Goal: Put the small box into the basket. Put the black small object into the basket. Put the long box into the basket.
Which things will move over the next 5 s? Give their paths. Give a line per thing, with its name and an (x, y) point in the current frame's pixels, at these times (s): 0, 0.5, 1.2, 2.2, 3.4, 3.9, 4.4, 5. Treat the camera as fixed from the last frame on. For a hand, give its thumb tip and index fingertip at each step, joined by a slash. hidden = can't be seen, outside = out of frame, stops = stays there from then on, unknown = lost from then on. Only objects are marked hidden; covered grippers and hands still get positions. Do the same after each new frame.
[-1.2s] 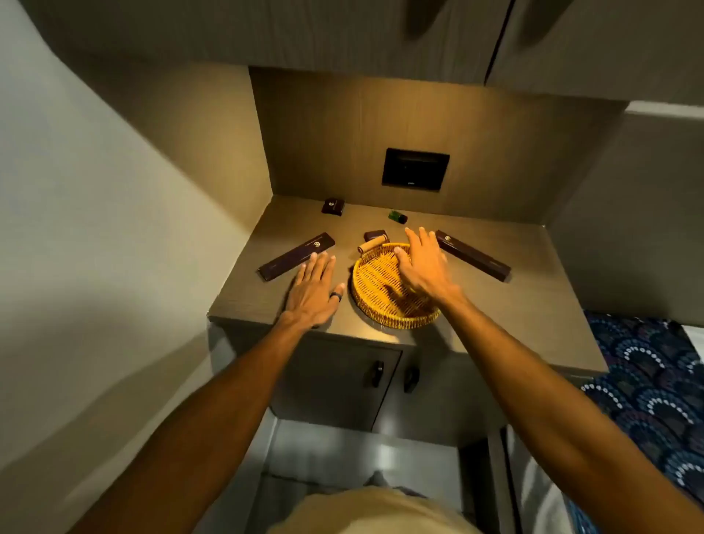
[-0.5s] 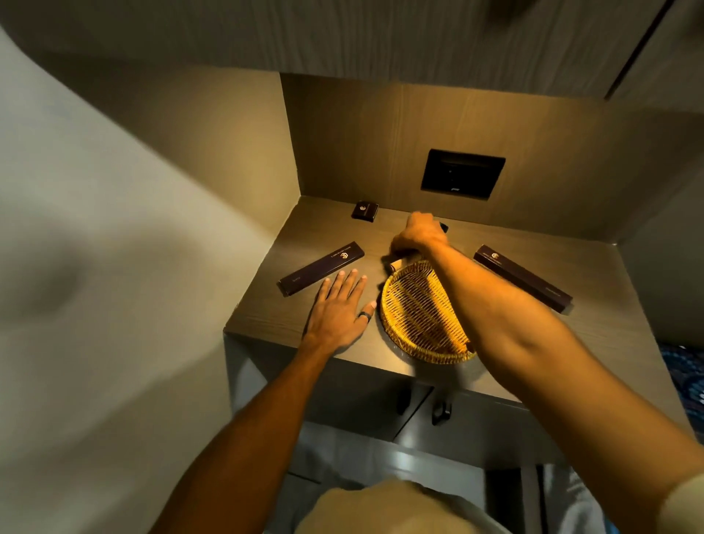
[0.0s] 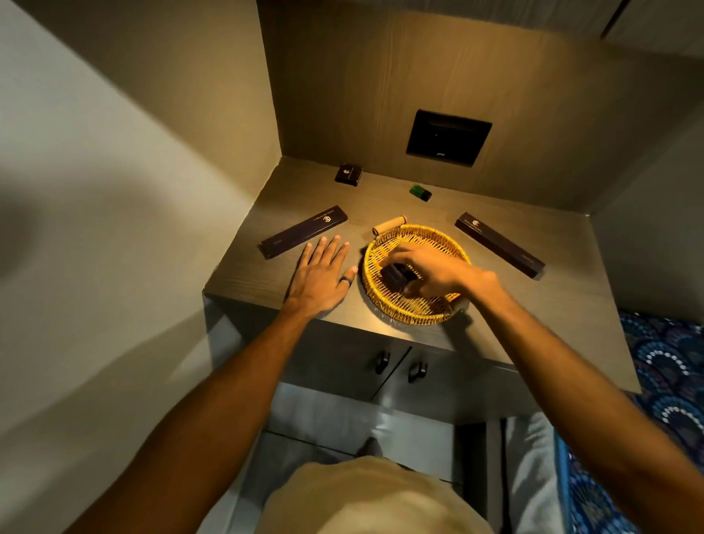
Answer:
small dark square box: (348, 174) (348, 174) (348, 174) (408, 253) (411, 271) stops
long thick brown box: (500, 244) (500, 244) (500, 244) (500, 244) (500, 244) (483, 232) (447, 285) (439, 280)
left hand: (352, 267)/(344, 240) (351, 268)/(344, 241) (351, 265)/(343, 238) (351, 269)/(343, 242) (349, 274)/(343, 246) (347, 273)/(341, 247) (351, 273)/(344, 246) (348, 282)/(340, 256)
right hand: (409, 292)/(384, 262) (404, 300)/(377, 265) (341, 181)/(351, 161) (425, 265)/(396, 241) (495, 250)/(527, 235) (507, 254)/(496, 229) (480, 282)/(458, 253) (299, 240)/(302, 204)

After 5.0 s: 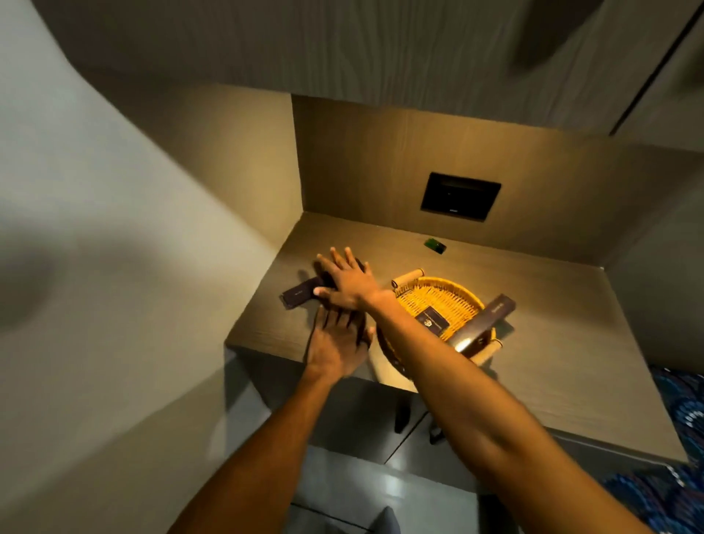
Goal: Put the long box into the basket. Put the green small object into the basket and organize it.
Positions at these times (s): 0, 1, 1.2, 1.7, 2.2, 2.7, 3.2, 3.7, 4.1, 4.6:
long flat brown box: (320, 285) (431, 289) stops
small green bottle with black cap: (435, 246) (435, 246) (435, 246) (435, 246) (443, 264) (452, 284) (462, 308) (453, 307) (450, 301) (450, 301)
left hand: (366, 333)/(358, 307) (368, 326)/(361, 296) (369, 325)/(361, 296) (369, 326)/(361, 297) (369, 326)/(361, 297) (369, 325)/(361, 298) (369, 336)/(362, 305) (370, 330)/(362, 300) (364, 319)/(358, 296) (414, 287)/(414, 257)
right hand: (319, 291)/(322, 257) (445, 295)/(430, 273) (444, 298)/(427, 277) (427, 297)/(418, 275) (417, 247)/(429, 241) (441, 230)/(438, 226) (467, 319)/(454, 305) (459, 318)/(444, 301) (468, 296)/(475, 273) (463, 323)/(487, 305)

